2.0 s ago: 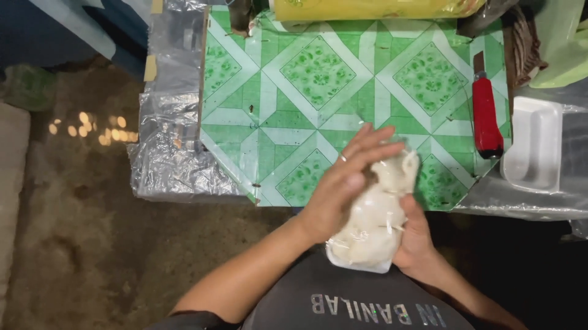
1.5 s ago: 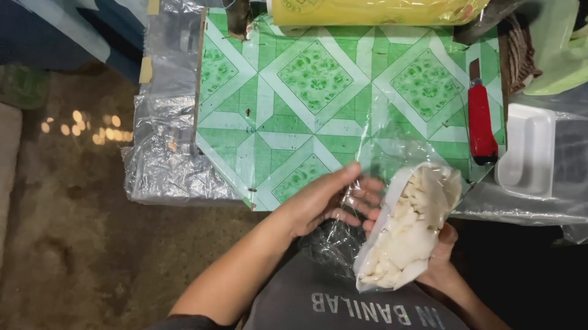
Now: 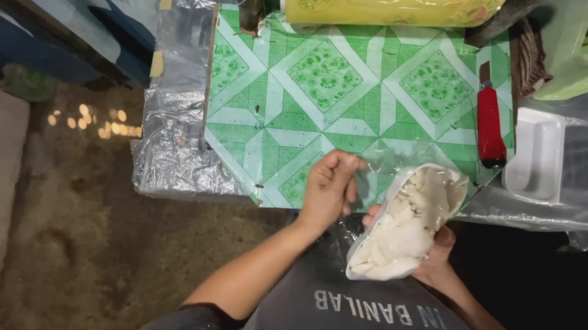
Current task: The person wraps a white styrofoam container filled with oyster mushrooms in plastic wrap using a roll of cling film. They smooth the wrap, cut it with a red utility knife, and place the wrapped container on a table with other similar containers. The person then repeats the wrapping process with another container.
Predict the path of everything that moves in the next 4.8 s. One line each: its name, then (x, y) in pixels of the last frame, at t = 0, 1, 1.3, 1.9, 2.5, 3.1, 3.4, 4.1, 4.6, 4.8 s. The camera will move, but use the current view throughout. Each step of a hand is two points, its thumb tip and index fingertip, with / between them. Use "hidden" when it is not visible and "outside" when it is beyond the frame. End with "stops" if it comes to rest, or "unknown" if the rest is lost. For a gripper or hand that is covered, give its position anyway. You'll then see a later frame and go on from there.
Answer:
white foam tray of oyster mushrooms: (407, 223) (404, 209) (380, 162) (348, 139) (354, 141) (354, 141) (356, 141) (351, 139) stops
clear sheet of cling film: (388, 197) (400, 183) (385, 162) (375, 142) (394, 146) (397, 167) (399, 164) (403, 161) (410, 161) (411, 155)
left hand: (350, 156)/(360, 163) (386, 169)/(404, 188) (404, 147)/(360, 140) (367, 122)/(372, 107) (383, 113)/(390, 130) (378, 106)/(384, 133) (389, 122)/(386, 137) (406, 136)/(398, 124) (406, 131)/(401, 127) (414, 168)/(405, 124)
right hand: (436, 198)/(396, 175) (447, 162)/(397, 146) (458, 167)/(404, 146) (434, 181)/(435, 172) (406, 144)/(413, 134) (400, 271)/(400, 261) (431, 169)/(453, 142) (429, 154)/(448, 131) (424, 157)/(445, 128) (464, 135)/(457, 127)

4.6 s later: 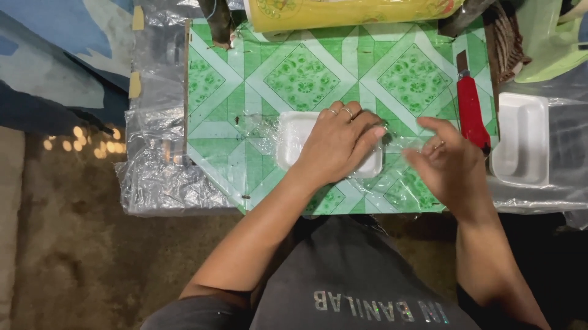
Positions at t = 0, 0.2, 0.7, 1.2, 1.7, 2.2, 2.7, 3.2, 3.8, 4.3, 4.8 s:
clear sheet of cling film: (388, 160) (390, 153) (391, 153) (391, 155) (394, 163) (394, 168) (393, 167) (392, 169) (394, 169) (391, 174) (391, 182)
left hand: (379, 131)/(377, 127) (393, 167)/(381, 124) (379, 131)/(384, 118) (384, 149)/(381, 114) (383, 155)/(380, 141) (387, 174)/(379, 175) (388, 172)/(372, 173) (386, 172)/(376, 169) (389, 169)/(371, 173) (388, 170)/(373, 170) (388, 163)/(369, 170)
right hand: (405, 153)/(422, 123) (441, 130)/(433, 121) (429, 152)/(429, 124) (438, 139)/(425, 129) (438, 158)/(430, 149) (448, 172)/(433, 180) (454, 190)/(440, 179) (410, 184)/(404, 184) (399, 225)/(413, 221) (381, 217)/(386, 215) (399, 251)/(405, 249)

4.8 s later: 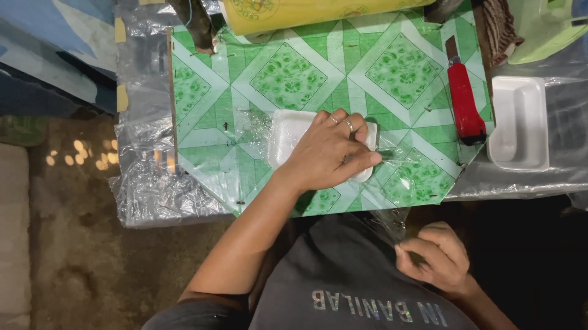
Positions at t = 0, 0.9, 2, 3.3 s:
clear sheet of cling film: (385, 177) (390, 165) (388, 149) (393, 146)
left hand: (378, 159)/(362, 167) (377, 158)/(356, 165) (362, 124)/(351, 127) (387, 180)/(391, 139)
right hand: (399, 246)/(405, 243) (450, 169)/(429, 171) (436, 118)/(428, 137) (416, 122)/(431, 142)

